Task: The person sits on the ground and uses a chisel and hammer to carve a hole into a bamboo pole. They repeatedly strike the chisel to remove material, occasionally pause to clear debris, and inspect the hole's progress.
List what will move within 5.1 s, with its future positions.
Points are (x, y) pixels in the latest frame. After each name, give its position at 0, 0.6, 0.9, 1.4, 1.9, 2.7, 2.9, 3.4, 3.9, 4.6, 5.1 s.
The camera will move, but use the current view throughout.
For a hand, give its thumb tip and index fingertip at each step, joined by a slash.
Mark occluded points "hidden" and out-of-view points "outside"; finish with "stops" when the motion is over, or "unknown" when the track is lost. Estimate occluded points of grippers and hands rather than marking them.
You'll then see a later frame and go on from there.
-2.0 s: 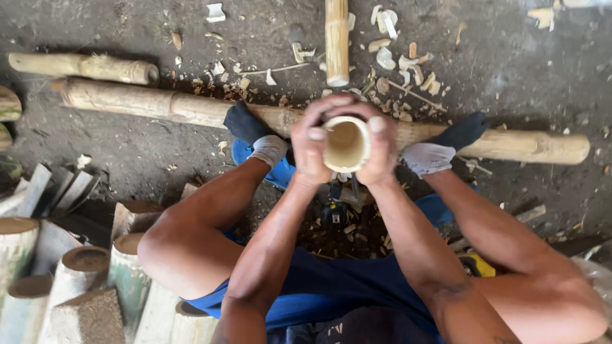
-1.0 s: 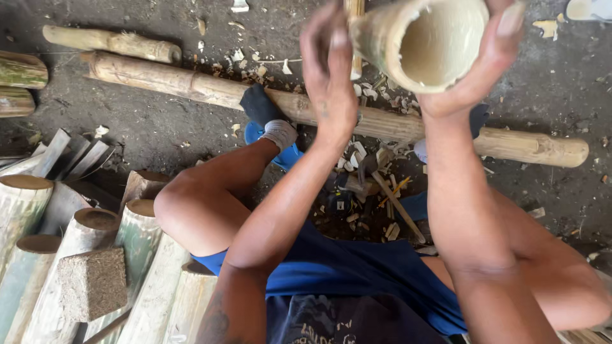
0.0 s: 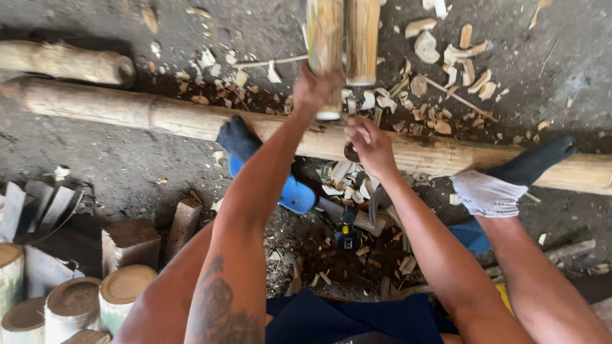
green-streaked short bamboo tube: (325, 43) (344, 74) stops
wooden-handled chisel: (352, 215) (363, 221) (363, 215) (379, 123) (383, 120) (366, 136) (361, 131) (362, 147) (350, 110) (347, 145) (360, 134)
claw hammer with wooden handle: (377, 203) (395, 210) (404, 215) (424, 196) (456, 180) (398, 137) (403, 138) (391, 154) (452, 135) (392, 154) (408, 161)
left hand: (340, 71)/(308, 60) (354, 233)/(369, 209) (353, 227)/(374, 202) (390, 102)/(380, 73) (403, 128)/(397, 103) (381, 137)/(372, 109) (379, 137)/(375, 127) (382, 151)/(370, 126) (373, 112)/(359, 95) (380, 157)/(374, 131) (384, 148)/(383, 134)
right hand: (349, 132)/(352, 119) (388, 213)/(399, 197) (400, 213)/(406, 200) (415, 188)/(416, 179) (447, 175)/(456, 170) (409, 157)/(421, 150) (409, 157)/(421, 145) (406, 167)/(412, 159) (441, 141)/(453, 132) (397, 165)/(409, 153) (411, 178)/(422, 167)

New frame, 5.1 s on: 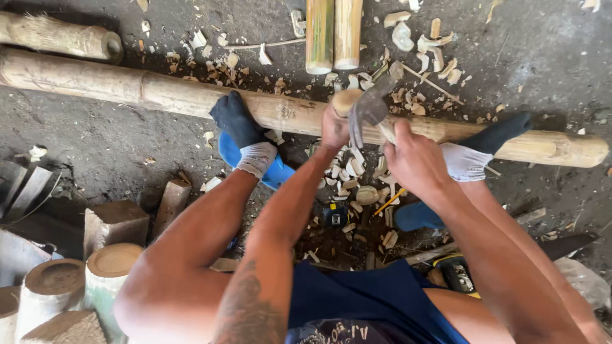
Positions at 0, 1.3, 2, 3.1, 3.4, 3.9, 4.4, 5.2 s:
long bamboo pole with a hole: (314, 118) (314, 118) (314, 118) (217, 103) (213, 98) (186, 97) stops
wooden-handled chisel: (342, 109) (347, 119) (346, 179) stops
claw hammer with wooden handle: (385, 130) (387, 199) (393, 209) stops
yellow pencil: (389, 202) (389, 202) (389, 202) (389, 202) (389, 202) (407, 189) (407, 197) (417, 131)
left hand: (364, 123)/(363, 111) (368, 117)/(352, 94) (356, 173)/(359, 152) (299, 146)/(319, 101) (338, 146)/(363, 111) (329, 140)/(337, 102) (347, 156)/(359, 124) (363, 141)/(372, 115)
right hand: (389, 143)/(397, 133) (386, 211)/(392, 197) (384, 173)/(386, 153) (391, 164)/(398, 116) (395, 159)/(406, 118) (401, 189)/(408, 188) (404, 184)/(409, 186) (403, 144)/(417, 115)

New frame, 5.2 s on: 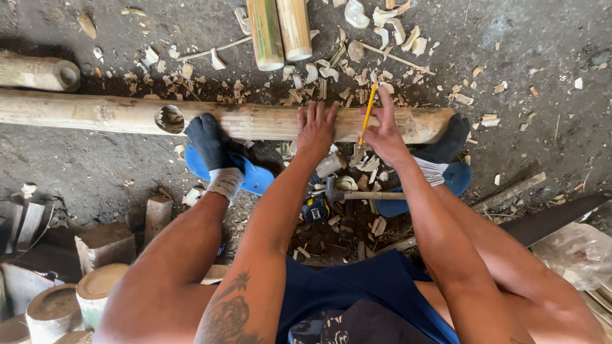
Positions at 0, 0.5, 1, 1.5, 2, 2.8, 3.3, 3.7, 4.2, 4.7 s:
tan short bamboo tube: (294, 29) (294, 29) (294, 29) (294, 29) outside (338, 74) (344, 110) (423, 68) (469, 124) (455, 109)
yellow pencil: (367, 115) (384, 125) (381, 122) (381, 122) (383, 125) (394, 125) (445, 180) (406, 155) (389, 143) (382, 141)
left hand: (329, 129)/(335, 102) (327, 131)/(335, 102) (331, 131)/(334, 103) (331, 131)/(334, 100) (306, 46)/(301, 56) (323, 144)/(312, 141) (369, 124)/(345, 82) (406, 118)/(409, 4) (444, 153)/(455, 58) (442, 146)/(457, 49)
right hand: (363, 128)/(374, 96) (361, 123)/(359, 122) (361, 123)/(363, 124) (359, 125)/(363, 127) (363, 109)/(357, 109) (364, 113)/(347, 116) (404, 163)/(399, 161) (379, 156)/(416, 114) (373, 124)/(381, 105) (363, 126)/(369, 105)

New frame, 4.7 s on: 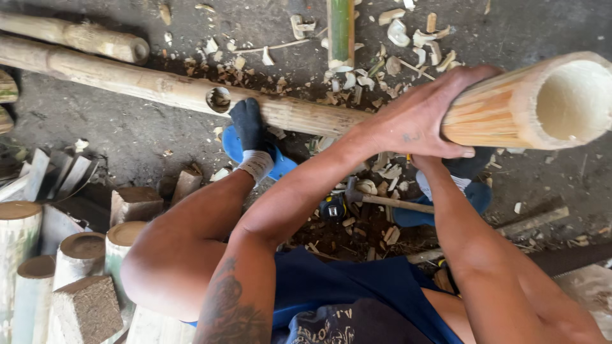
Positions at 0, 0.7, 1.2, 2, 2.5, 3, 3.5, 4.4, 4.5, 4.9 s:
tan short bamboo tube: (483, 113) (508, 146) (507, 134) (505, 147) (505, 143) (491, 135) (502, 153) (488, 165) (486, 163) (484, 158)
yellow pencil: (409, 157) hidden hidden hidden hidden (417, 163) (381, 181) hidden hidden hidden
left hand: (467, 157)/(491, 68) (483, 181)/(507, 89) (485, 169)/(496, 77) (478, 172)/(484, 91) (481, 172)/(490, 91) (477, 167)/(479, 85) (477, 172)/(482, 96) (465, 183)/(474, 113) (465, 182)/(475, 114) (466, 179)/(476, 108)
right hand: (392, 140)/(401, 121) (397, 141)/(407, 120) (398, 140)/(409, 118) (400, 140)/(413, 117) (402, 138)/(416, 115) (418, 154)/(419, 134) (376, 176)/(382, 163) (385, 165)/(386, 160) (386, 166)/(387, 159) (408, 157)/(410, 150)

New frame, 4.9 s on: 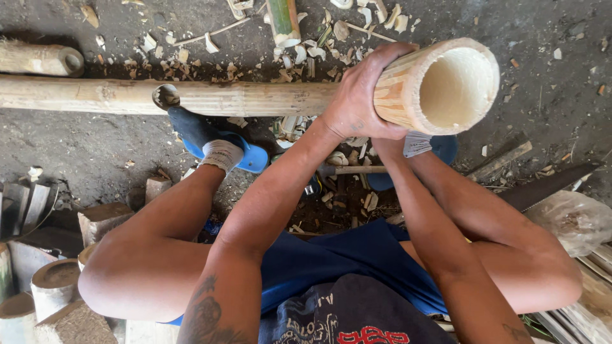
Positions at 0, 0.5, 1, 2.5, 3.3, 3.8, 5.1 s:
tan short bamboo tube: (408, 92) (407, 65) (407, 19) outside (339, 6) outside (287, 4)
wooden-handled chisel: hidden hidden hidden (311, 153) (311, 153) (311, 153) (296, 90)
yellow pencil: hidden hidden hidden (384, 66) (332, 146) (334, 143) hidden
left hand: (414, 125)/(405, 48) (415, 106)/(398, 25) (414, 77)/outside (408, 8)/outside (352, 46)/(331, 48) (341, 19)/outside (304, 69)/(281, 60)
right hand: (369, 120)/(369, 113) (376, 107)/(377, 98) (383, 86)/(388, 75) (375, 74)/(377, 78) (335, 155)/(343, 161) (335, 148)/(339, 153) (360, 180)/(362, 171)

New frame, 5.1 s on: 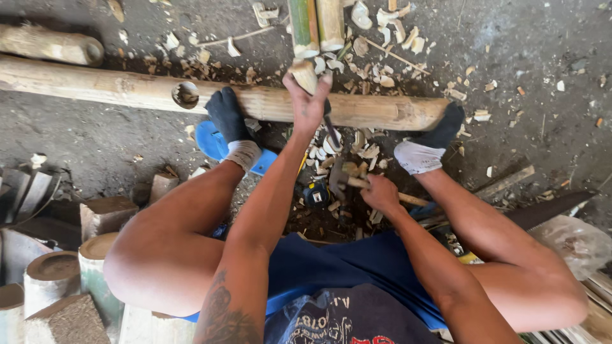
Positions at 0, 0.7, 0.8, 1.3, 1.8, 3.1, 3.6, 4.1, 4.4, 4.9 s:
wooden-handled chisel: (314, 97) (320, 84) (320, 82) (331, 90) (309, 92) (320, 114) (323, 95) (325, 78) (362, 50) (375, 50)
claw hammer with wooden handle: (371, 187) (425, 107) (422, 106) (413, 71) (236, 35) (291, 116) (312, 96) (411, 137) (412, 158) (431, 159)
left hand: (324, 79)/(302, 68) (326, 70)/(321, 64) (326, 69)/(321, 64) (351, 84)/(345, 76) (329, 89)/(324, 78) (335, 87)/(334, 80) (340, 91)/(333, 79) (328, 61)/(330, 63) (379, 26)/(379, 28) (391, 42)/(374, 25)
right hand: (365, 191)/(367, 182) (412, 113)/(414, 108) (410, 115)/(414, 111) (413, 98)/(424, 88) (320, 79)/(317, 56) (327, 110)/(330, 90) (348, 103)/(347, 93) (404, 145)/(409, 143) (397, 164)/(400, 166) (410, 163)/(411, 168)

